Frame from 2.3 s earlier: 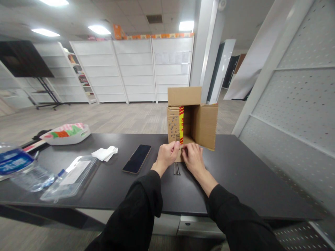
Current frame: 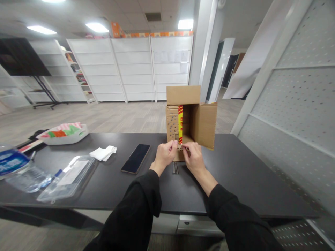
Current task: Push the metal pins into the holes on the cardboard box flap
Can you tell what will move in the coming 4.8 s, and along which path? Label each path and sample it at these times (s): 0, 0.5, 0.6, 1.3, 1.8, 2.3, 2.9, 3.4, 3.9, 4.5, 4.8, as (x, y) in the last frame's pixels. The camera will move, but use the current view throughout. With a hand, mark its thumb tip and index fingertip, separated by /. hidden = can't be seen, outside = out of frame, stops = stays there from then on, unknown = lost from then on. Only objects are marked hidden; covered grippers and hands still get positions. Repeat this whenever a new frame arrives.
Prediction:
thin dark metal pin: (182, 146) (181, 146) (181, 146) (181, 148) (184, 163) (186, 161) (179, 168) stops
right hand: (184, 148)/(181, 147) (184, 149)/(181, 147) (184, 149)/(181, 148) (186, 151)/(184, 151) (189, 159)/(186, 158) (187, 161)/(188, 163) (182, 170)/(181, 173) (182, 171)/(181, 175) (183, 173)/(181, 176) (184, 177)/(181, 178) (185, 177)/(181, 177)

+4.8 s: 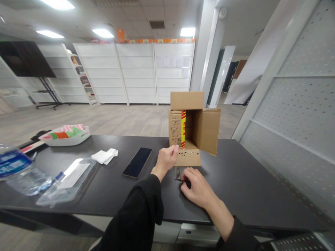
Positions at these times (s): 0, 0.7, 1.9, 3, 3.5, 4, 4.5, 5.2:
right hand: (187, 183)/(184, 183) (186, 183)/(183, 181) (185, 180)/(181, 179) (190, 158)/(187, 157) (189, 154)/(187, 154) stops

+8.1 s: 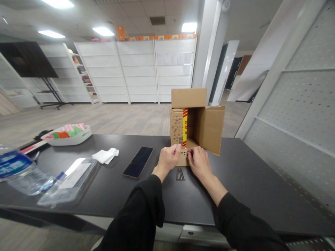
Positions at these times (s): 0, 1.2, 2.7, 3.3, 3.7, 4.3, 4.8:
thin dark metal pin: (189, 151) (188, 151) (189, 156) (186, 175) stops
right hand: (190, 152)/(189, 154) (191, 152)/(189, 151) (193, 158)/(189, 158) (191, 180)/(187, 182) stops

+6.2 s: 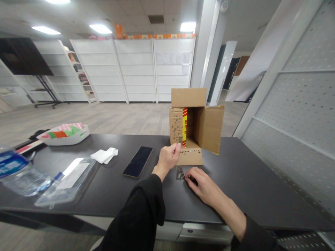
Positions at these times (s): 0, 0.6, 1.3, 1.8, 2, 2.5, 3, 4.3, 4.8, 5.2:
right hand: (189, 179)/(186, 181) (188, 178)/(186, 181) (194, 168)/(193, 171) (193, 150)/(192, 151) (193, 151)/(190, 150) (193, 153)/(190, 152) stops

